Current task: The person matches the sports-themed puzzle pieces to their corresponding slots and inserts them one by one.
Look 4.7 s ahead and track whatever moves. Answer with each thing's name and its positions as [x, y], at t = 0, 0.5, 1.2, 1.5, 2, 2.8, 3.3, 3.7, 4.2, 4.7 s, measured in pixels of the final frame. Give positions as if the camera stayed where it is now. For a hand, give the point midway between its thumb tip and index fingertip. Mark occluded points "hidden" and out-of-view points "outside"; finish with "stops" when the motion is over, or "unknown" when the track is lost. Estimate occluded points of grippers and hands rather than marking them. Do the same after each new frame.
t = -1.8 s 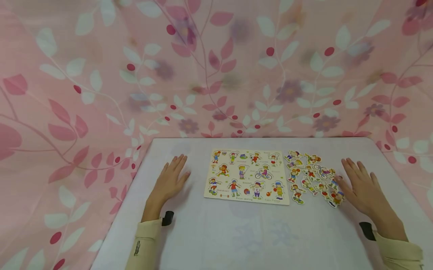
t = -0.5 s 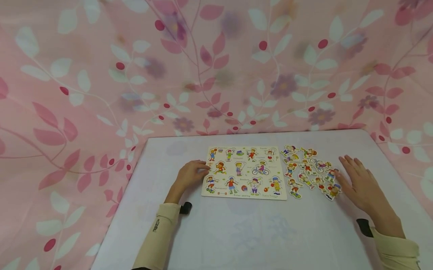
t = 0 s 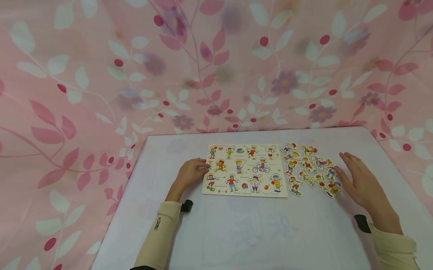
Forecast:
volleyball player puzzle piece, orange and blue: [292, 167] [292, 167] [292, 167] [291, 166] [288, 165] [246, 157] [226, 150] [217, 150] [212, 152] [212, 152]
right hand: [339, 162] [321, 162] [293, 168] [289, 169] [287, 166] [243, 158] [223, 151] [215, 150] [209, 153] [211, 153]

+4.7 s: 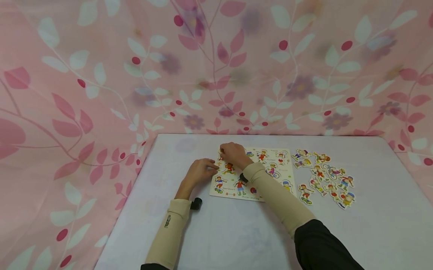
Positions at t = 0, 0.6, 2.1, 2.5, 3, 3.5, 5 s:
green-shirted child puzzle piece: [318, 186] [318, 186] [318, 186] [318, 185] [317, 184] [317, 183] [299, 173]
right hand: [220, 154] [220, 153] [259, 165] [276, 169] [297, 176] [313, 183] [298, 176]

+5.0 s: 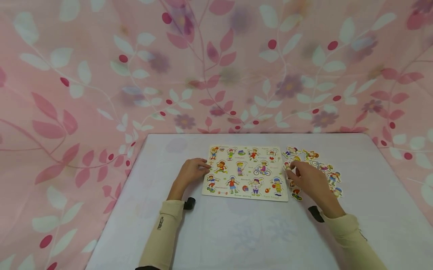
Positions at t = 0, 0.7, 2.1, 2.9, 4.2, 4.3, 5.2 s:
green-shirted child puzzle piece: [290, 170] [257, 156] [230, 154] stops
right hand: [288, 173] [256, 158] [230, 154] [230, 156] [262, 161] [266, 161] [299, 166]

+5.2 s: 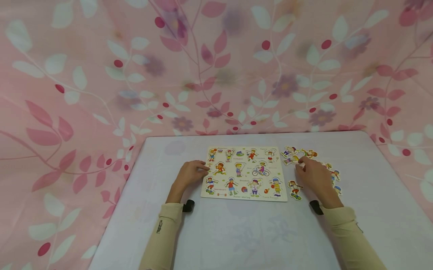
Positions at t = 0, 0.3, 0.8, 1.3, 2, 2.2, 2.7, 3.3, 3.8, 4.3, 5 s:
badminton player puzzle piece, red shirt: [306, 168] [306, 168] [306, 166] [306, 165] [294, 164] [287, 161] [268, 158] [256, 155] [252, 155] stops
right hand: [298, 166] [306, 166] [307, 168] [307, 168] [294, 165] [288, 162] [269, 158] [255, 153] stops

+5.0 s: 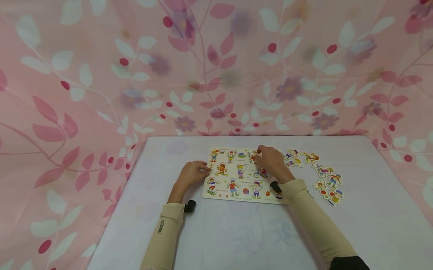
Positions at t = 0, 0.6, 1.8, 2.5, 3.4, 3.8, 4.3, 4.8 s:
child in red shorts puzzle piece: [321, 189] [321, 189] [321, 189] [321, 187] [309, 179] [295, 167] [280, 158] [273, 157]
right hand: [255, 156] [273, 163] [320, 189] [325, 194] [310, 184] [296, 172] [281, 161] [274, 158]

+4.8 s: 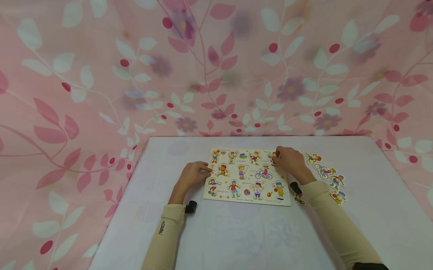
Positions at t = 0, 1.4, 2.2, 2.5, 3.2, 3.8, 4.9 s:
orange runner puzzle piece: [313, 158] [313, 158] [313, 158] [313, 158] [313, 158] [313, 158] [296, 156]
right hand: [275, 159] [274, 158] [275, 159] [283, 158] [310, 157] [315, 162] [297, 158]

